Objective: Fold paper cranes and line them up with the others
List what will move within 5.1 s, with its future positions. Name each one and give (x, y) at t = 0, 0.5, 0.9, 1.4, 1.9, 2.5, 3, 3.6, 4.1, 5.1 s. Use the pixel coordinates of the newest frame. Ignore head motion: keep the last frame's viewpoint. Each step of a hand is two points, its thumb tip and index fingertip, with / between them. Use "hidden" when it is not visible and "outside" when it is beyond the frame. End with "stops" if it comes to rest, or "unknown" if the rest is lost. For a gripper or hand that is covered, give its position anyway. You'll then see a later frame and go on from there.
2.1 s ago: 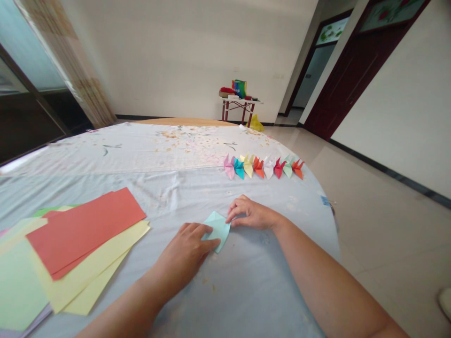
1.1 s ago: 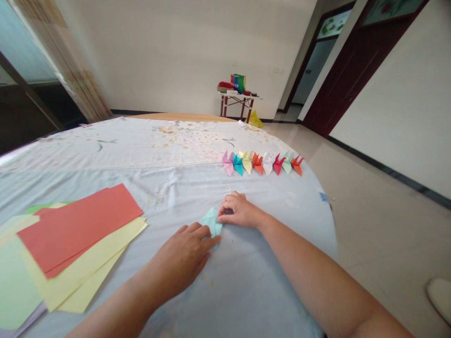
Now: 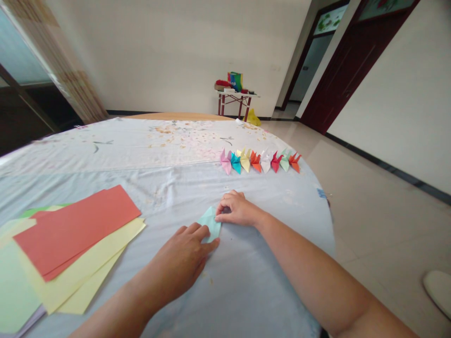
light blue origami paper: (211, 223) (210, 221) (211, 221) (211, 221) (211, 224) (210, 233) (209, 232) (211, 229) stops
right hand: (216, 221)/(219, 217) (216, 218)/(221, 211) (216, 225)/(222, 212) (217, 217)/(224, 210) (217, 223)/(222, 211) (211, 225)/(212, 216) (215, 230)/(208, 229) (217, 237)/(213, 228) (217, 234)/(210, 220) (219, 233)/(214, 222)

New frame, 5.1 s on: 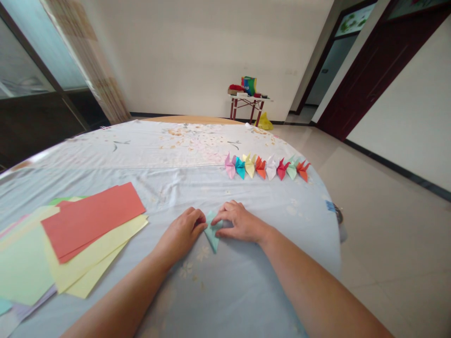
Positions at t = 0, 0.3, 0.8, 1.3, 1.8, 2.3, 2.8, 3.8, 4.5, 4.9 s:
left hand: (205, 224)/(205, 227) (205, 225)/(205, 226) (208, 254)/(215, 241) (207, 259)/(219, 245) (207, 268)/(220, 246) (206, 278)/(222, 253) (207, 266)/(217, 242) (206, 259)/(214, 243) (210, 258)/(215, 242) (214, 260)/(219, 239)
right hand: (216, 238)/(212, 226) (216, 237)/(211, 230) (217, 235)/(211, 228) (216, 235)/(211, 228) (214, 231)/(211, 227) (214, 231)/(211, 227) (214, 230)/(211, 227) (214, 228)/(210, 221) (213, 225)/(209, 218) (216, 217)/(215, 215)

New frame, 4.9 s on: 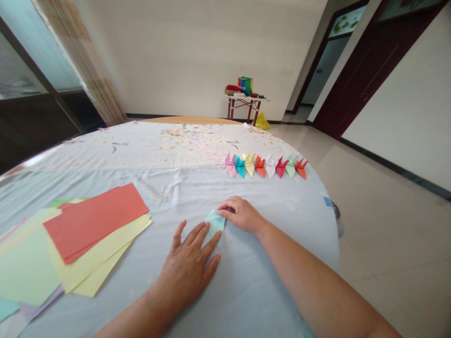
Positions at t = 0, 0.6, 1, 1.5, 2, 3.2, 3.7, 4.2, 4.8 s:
left hand: (218, 255)/(222, 236) (214, 259)/(219, 231) (213, 259)/(219, 232) (214, 249)/(218, 233) (212, 219)/(211, 215) (214, 213)/(212, 212) (215, 213)/(219, 212) (217, 215)/(213, 207) (215, 213)/(217, 214)

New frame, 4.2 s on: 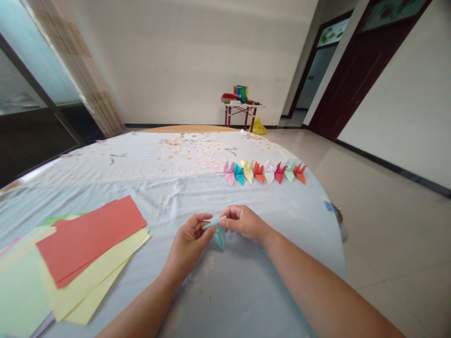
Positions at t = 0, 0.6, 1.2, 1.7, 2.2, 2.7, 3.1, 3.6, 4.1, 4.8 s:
left hand: (218, 227)/(213, 218) (216, 224)/(218, 225) (215, 225)/(215, 229) (213, 223)/(213, 226) (211, 221)/(219, 225) (218, 228)/(216, 218) (212, 222)/(209, 209) (217, 225)/(219, 225) (222, 229)/(223, 226) (207, 219)/(211, 226)
right hand: (219, 224)/(220, 222) (219, 224)/(220, 226) (216, 227)/(217, 227) (216, 223)/(219, 228) (221, 220)/(220, 227) (220, 217)/(219, 222) (220, 224)/(217, 202) (219, 225)/(217, 222) (221, 215)/(222, 217) (218, 224)/(219, 225)

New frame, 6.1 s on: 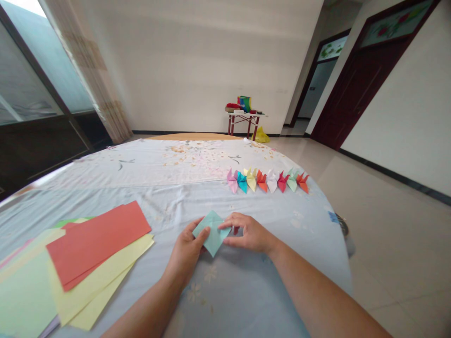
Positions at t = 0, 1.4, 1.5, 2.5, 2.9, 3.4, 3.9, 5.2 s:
light blue origami paper: (213, 233) (217, 238) (218, 239) (219, 241) (218, 249) (222, 250) (219, 240) (212, 238)
left hand: (212, 228)/(208, 218) (209, 225)/(216, 222) (210, 226)/(217, 222) (219, 234)/(219, 227) (222, 241)/(222, 248) (222, 242)/(220, 251) (216, 231)/(219, 226) (219, 231)/(219, 230)
right hand: (225, 243)/(219, 232) (228, 231)/(229, 236) (228, 227)/(229, 232) (225, 232)/(226, 233) (223, 232)/(221, 234) (230, 221)/(226, 220) (226, 229)/(226, 229) (224, 232)/(215, 233)

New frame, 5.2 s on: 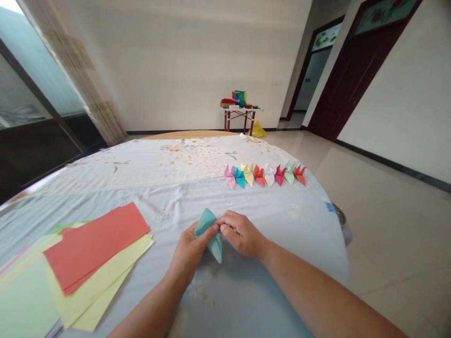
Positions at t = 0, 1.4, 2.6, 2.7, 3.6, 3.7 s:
light blue origami paper: (211, 235) (218, 252) (218, 233) (218, 233) (211, 235) (211, 236)
left hand: (217, 227)/(218, 226) (223, 248)/(223, 246) (216, 224)/(225, 222) (218, 226)/(225, 223) (210, 226)/(207, 229) (211, 226)/(207, 225)
right hand: (222, 229)/(214, 229) (222, 225)/(224, 223) (221, 221)/(225, 223) (221, 222)/(225, 224) stops

